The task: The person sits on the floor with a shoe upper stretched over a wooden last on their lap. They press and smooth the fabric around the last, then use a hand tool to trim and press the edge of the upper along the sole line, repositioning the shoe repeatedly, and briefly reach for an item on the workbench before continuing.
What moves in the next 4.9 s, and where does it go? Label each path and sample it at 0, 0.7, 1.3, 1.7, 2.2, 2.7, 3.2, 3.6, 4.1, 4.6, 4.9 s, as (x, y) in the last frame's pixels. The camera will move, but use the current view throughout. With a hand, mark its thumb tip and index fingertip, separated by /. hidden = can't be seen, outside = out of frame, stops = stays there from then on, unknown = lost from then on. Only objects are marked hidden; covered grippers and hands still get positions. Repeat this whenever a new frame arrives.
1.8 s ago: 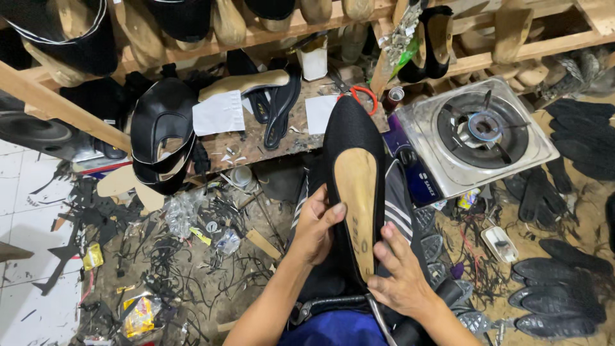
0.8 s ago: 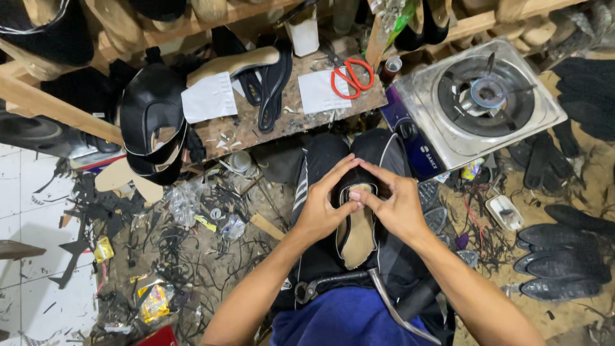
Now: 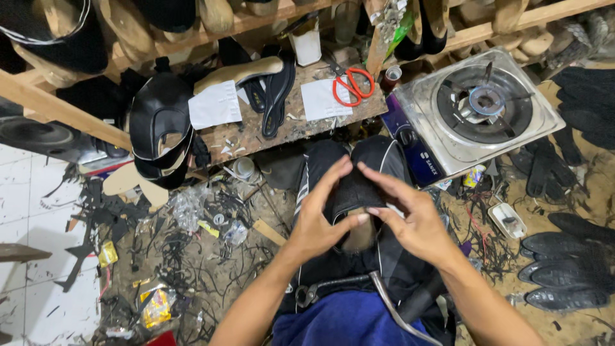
black shoe upper on wooden last: (356, 204) (349, 193) (353, 166) (358, 163) (366, 162) (358, 165) (355, 165) (355, 163) (360, 159) (359, 155) (357, 154)
metal pincers: (329, 286) (329, 286) (323, 296) (346, 239) (388, 203) (389, 185) (349, 202) (347, 201) (363, 188) (379, 178) (381, 175)
left hand: (364, 219)/(349, 165) (354, 210)/(352, 166) (324, 182)/(305, 166) (341, 169)/(340, 149) (357, 177)/(364, 148) (331, 188)/(332, 159) (326, 193)/(327, 162) (330, 186)/(328, 157) (342, 176)/(342, 148) (356, 169)/(359, 137) (362, 161)/(365, 135)
right hand: (377, 209)/(368, 170) (381, 212)/(365, 175) (329, 315)/(327, 287) (344, 238)/(338, 237) (384, 200)/(371, 192) (374, 190)/(376, 191) (344, 215)/(351, 208) (343, 212)/(353, 204) (374, 207)/(375, 195) (393, 198)/(393, 185) (398, 201)/(394, 180)

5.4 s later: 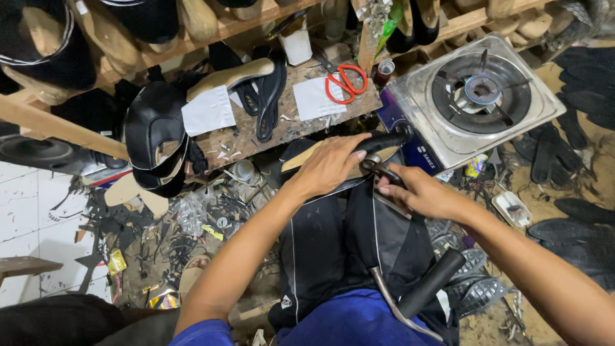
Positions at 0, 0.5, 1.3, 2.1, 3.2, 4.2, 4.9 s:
black shoe upper on wooden last: (350, 152) (350, 161) (351, 162) (351, 162) (342, 158) (314, 167) (342, 164)
metal pincers: (386, 175) (348, 296) (347, 292) (347, 292) (347, 292) (347, 292) (335, 290)
black-handled cobbler's hammer: (420, 295) (420, 295) (461, 203) (394, 164) (349, 176) (399, 285) (414, 300)
left hand: (362, 151)/(367, 131) (368, 155)/(368, 136) (354, 171)/(355, 146) (355, 171)/(355, 152) (314, 177)/(306, 152) (305, 184)/(279, 141) (336, 181)/(329, 150)
right hand: (381, 191)/(382, 187) (387, 303)/(373, 280) (447, 228)/(449, 212) (381, 186)/(387, 174) (352, 192)/(353, 186) (410, 268)/(424, 265) (331, 292)/(335, 280)

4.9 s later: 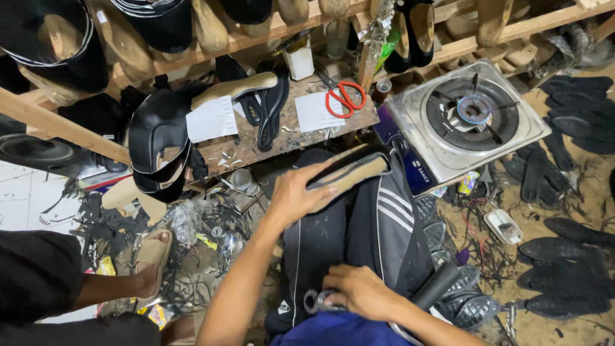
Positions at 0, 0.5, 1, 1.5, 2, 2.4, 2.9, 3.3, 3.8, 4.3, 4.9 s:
black shoe upper on wooden last: (340, 176) (342, 173) (342, 170) (342, 171) (342, 168) (348, 170) (350, 166) (349, 165) (345, 171) stops
metal pincers: (330, 301) (364, 203) (359, 199) (357, 197) (355, 194) (378, 183) (390, 172) (391, 172) (373, 186) (356, 223) (341, 210)
left hand: (334, 192)/(328, 162) (328, 173)/(330, 160) (331, 187)/(332, 166) (330, 185)/(334, 165) (341, 175)/(342, 152) (351, 175)/(351, 146) (359, 174)/(362, 141) (367, 166)/(369, 140) (350, 188)/(366, 144) (319, 213)/(322, 168) (322, 209)/(324, 175)
right hand: (327, 303)/(330, 291) (356, 215)/(358, 211) (353, 212)/(352, 204) (349, 206)/(361, 203) (351, 203)/(362, 199) (394, 208)/(388, 190) (397, 196)/(396, 186) (397, 200)/(396, 189) (371, 193)/(378, 187) (349, 222)/(339, 218) (339, 223)/(348, 215)

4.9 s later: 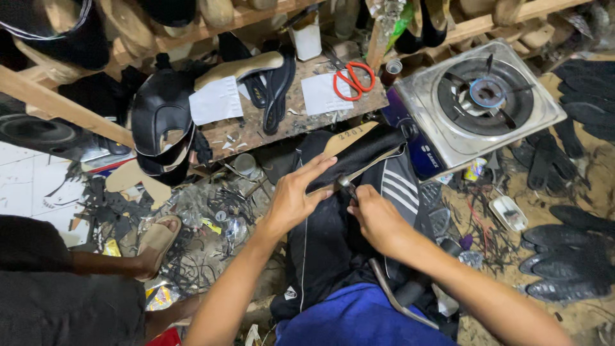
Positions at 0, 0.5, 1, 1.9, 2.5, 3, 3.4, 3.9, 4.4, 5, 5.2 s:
metal pincers: (350, 194) (342, 197) (339, 278) (351, 274) stops
green instant noodle packet: hidden (596, 335) (596, 335) (408, 164) (254, 102) (249, 95) stops
clear bag of round crackers: hidden hidden hidden hidden hidden outside outside (595, 116) (250, 82) (257, 74) (255, 56)
left hand: (330, 194)/(333, 158) (328, 194)/(333, 158) (337, 185)/(334, 149) (335, 181)/(334, 143) (247, 100)/(244, 97) (246, 115)/(224, 103) (277, 123)/(268, 102) (398, 202)/(393, 160) (235, 130)/(234, 124) (254, 111)/(257, 107) (254, 93)/(262, 89)
right hand: (346, 207)/(356, 199) (339, 210)/(346, 201) (356, 290)/(343, 270) (401, 188)/(408, 164) outside outside (555, 201)/(519, 164) (431, 189)/(437, 157) (414, 203)/(420, 185) (395, 212)/(395, 200) (391, 211)/(390, 199)

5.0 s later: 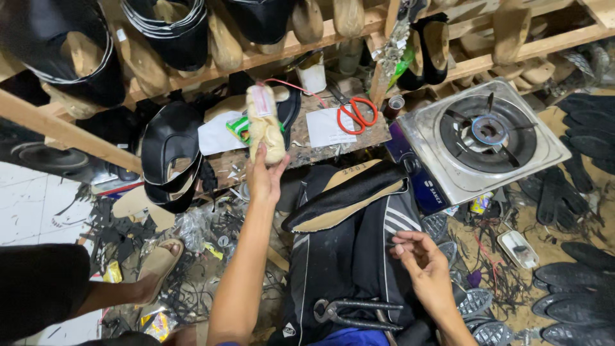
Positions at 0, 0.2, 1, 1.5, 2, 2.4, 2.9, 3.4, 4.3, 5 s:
green instant noodle packet: (245, 128) (245, 128) (254, 126) (274, 115) (305, 101) (313, 99) (316, 100) (315, 99) (251, 255) hidden
clear bag of round crackers: (264, 123) (263, 105) (284, 82) (284, 82) (284, 82) (284, 82) (284, 82) (275, 83) (235, 240) hidden
left hand: (261, 144)/(265, 140) (261, 126)/(270, 122) (252, 132)/(224, 132) (264, 125)/(265, 120) (306, 96)/(293, 103) (313, 87)/(300, 91) (325, 99)/(271, 101) (323, 94)/(285, 95) (246, 255)/(255, 245) (286, 164)/(276, 161)
right hand: (399, 249)/(398, 236) (394, 247)/(394, 235) (381, 252)/(381, 243) (381, 252)/(380, 242) (385, 252)/(384, 244) (386, 253)/(384, 244) (384, 250)/(382, 242) (385, 250)/(383, 242) (384, 250)/(383, 242) (385, 254)/(385, 247)

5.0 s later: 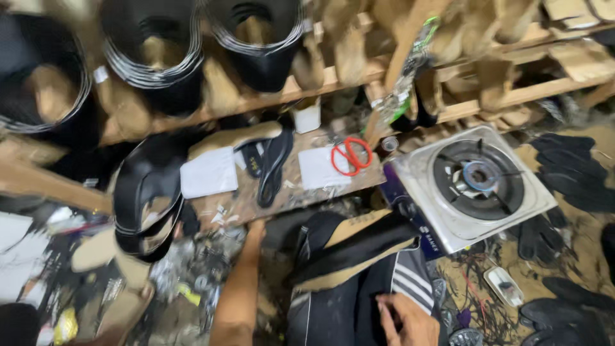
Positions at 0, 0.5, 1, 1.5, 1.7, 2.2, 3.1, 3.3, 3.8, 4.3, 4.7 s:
black shoe upper on wooden last: (356, 250) (356, 250) (356, 250) (356, 250) (356, 250) (356, 250) (428, 298) (528, 204) (547, 131) (446, 244) (371, 257)
left hand: (273, 198)/(262, 193) (274, 183)/(265, 180) (272, 180)/(266, 178) (270, 176)/(266, 175) (269, 178)/(265, 178) (268, 246)/(272, 230) (361, 281)/(371, 247) outside/(381, 316) (324, 287)/(330, 274) (365, 285)/(368, 240) (333, 283)/(332, 242)
right hand: (381, 303)/(381, 295) (382, 324)/(381, 319) (381, 323)/(379, 320) (381, 323)/(372, 313) (384, 314)/(378, 303) (374, 303)/(374, 296) (460, 301)/(421, 288) (547, 237)/(517, 218) (554, 125)/(549, 117) (497, 239)/(472, 232) (382, 327)/(363, 333)

